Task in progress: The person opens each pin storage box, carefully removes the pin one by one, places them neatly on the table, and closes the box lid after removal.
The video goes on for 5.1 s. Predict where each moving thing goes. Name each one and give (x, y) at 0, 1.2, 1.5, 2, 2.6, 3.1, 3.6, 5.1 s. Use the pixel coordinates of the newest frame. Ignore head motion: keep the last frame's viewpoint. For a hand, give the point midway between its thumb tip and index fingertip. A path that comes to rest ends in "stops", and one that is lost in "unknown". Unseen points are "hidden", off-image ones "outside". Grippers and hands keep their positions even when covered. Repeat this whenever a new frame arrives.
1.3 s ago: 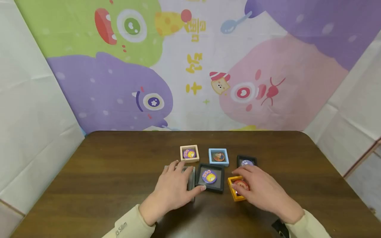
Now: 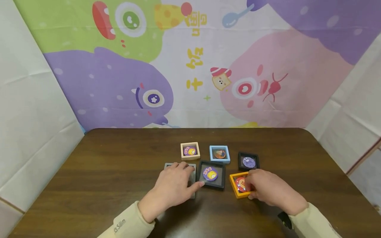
orange pin storage box: (242, 185) (222, 198) (221, 187) (221, 182) (222, 184) (222, 186) (222, 186) (217, 192)
round red pin with gold center: (242, 184) (222, 197) (219, 186) (220, 182) (221, 183) (220, 185) (221, 186) (216, 193)
left hand: (196, 174) (223, 193) (219, 183) (216, 182) (219, 186) (219, 190) (219, 191) (215, 183)
right hand: (245, 191) (223, 205) (221, 194) (218, 184) (220, 185) (219, 186) (220, 187) (213, 188)

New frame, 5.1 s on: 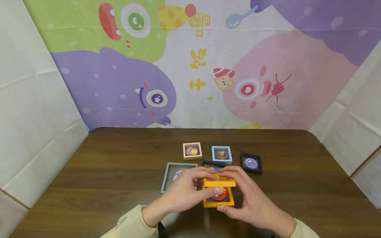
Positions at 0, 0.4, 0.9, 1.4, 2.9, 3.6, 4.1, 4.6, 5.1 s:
orange pin storage box: (218, 192) (217, 193) (216, 194) (215, 194) (215, 194) (216, 196) (217, 197) (208, 186) (203, 177)
round red pin with gold center: (218, 192) (216, 193) (214, 195) (213, 196) (216, 199) (217, 199) (218, 201) (222, 198) (229, 225)
left hand: (217, 182) (215, 180) (213, 179) (211, 178) (213, 176) (214, 178) (213, 182) (205, 172) (200, 164)
right hand: (215, 187) (215, 185) (215, 185) (216, 185) (214, 195) (213, 201) (219, 199) (224, 193) (223, 211)

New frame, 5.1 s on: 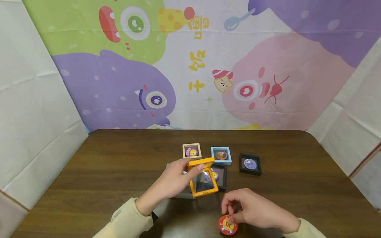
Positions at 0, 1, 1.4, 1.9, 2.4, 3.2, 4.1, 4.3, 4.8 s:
orange pin storage box: (202, 178) (204, 180) (205, 180) (210, 190) (211, 191) (215, 185) (214, 185) (214, 186) (217, 192)
left hand: (199, 164) (199, 168) (200, 168) (205, 175) (206, 172) (209, 178) (209, 182) (210, 185) (215, 190)
right hand: (223, 212) (225, 212) (219, 189) (217, 187) (217, 187) (217, 186) (216, 191) (215, 196) (214, 201)

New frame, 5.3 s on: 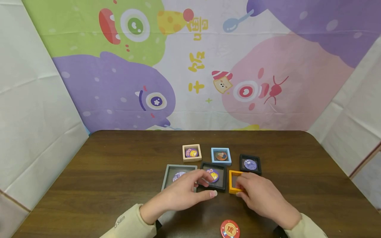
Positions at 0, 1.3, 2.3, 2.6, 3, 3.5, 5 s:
large black pin storage box: (213, 177) (213, 177) (217, 176) (218, 175) (215, 180) (212, 171) (213, 169)
round purple pin with yellow character: (212, 177) (212, 177) (215, 176) (218, 175) (213, 180) (210, 171) (210, 169)
left hand: (212, 183) (210, 182) (208, 179) (204, 173) stops
right hand: (233, 190) (226, 183) (217, 188) (221, 185) (220, 191) (217, 179) (215, 163)

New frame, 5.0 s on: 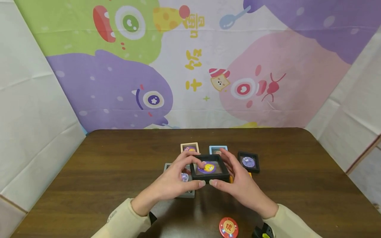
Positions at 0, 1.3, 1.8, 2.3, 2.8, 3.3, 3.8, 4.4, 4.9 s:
large black pin storage box: (209, 169) (202, 170) (204, 176) (208, 185) (204, 182) (204, 181) (204, 181) (204, 180) (205, 173)
round purple pin with yellow character: (207, 168) (201, 172) (204, 178) (208, 187) (205, 195) (206, 230) (207, 233) stops
left hand: (201, 172) (192, 155) (195, 158) (199, 164) (196, 162) (197, 163) (197, 163) (197, 164) (199, 168)
right hand: (213, 161) (208, 167) (204, 178) (202, 188) (199, 197) (196, 228) (198, 231) (195, 204) (204, 179)

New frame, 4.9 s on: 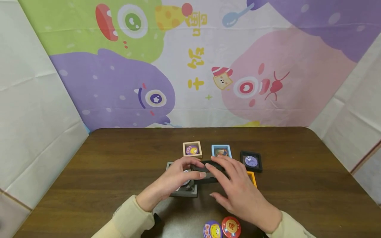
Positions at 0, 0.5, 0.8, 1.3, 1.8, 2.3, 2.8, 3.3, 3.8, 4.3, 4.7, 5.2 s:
large black pin storage box: (208, 173) (209, 175) (210, 175) (210, 176) (210, 177) (210, 178) (209, 178) (210, 183) (213, 186) (213, 188) stops
left hand: (201, 167) (204, 172) (204, 172) (205, 174) (205, 174) (205, 174) (204, 175) (203, 172) (204, 171) (204, 171) (203, 170) (192, 169)
right hand: (207, 178) (209, 176) (209, 178) (209, 179) (209, 179) (208, 181) (209, 184) (212, 190) (215, 194) (216, 197) stops

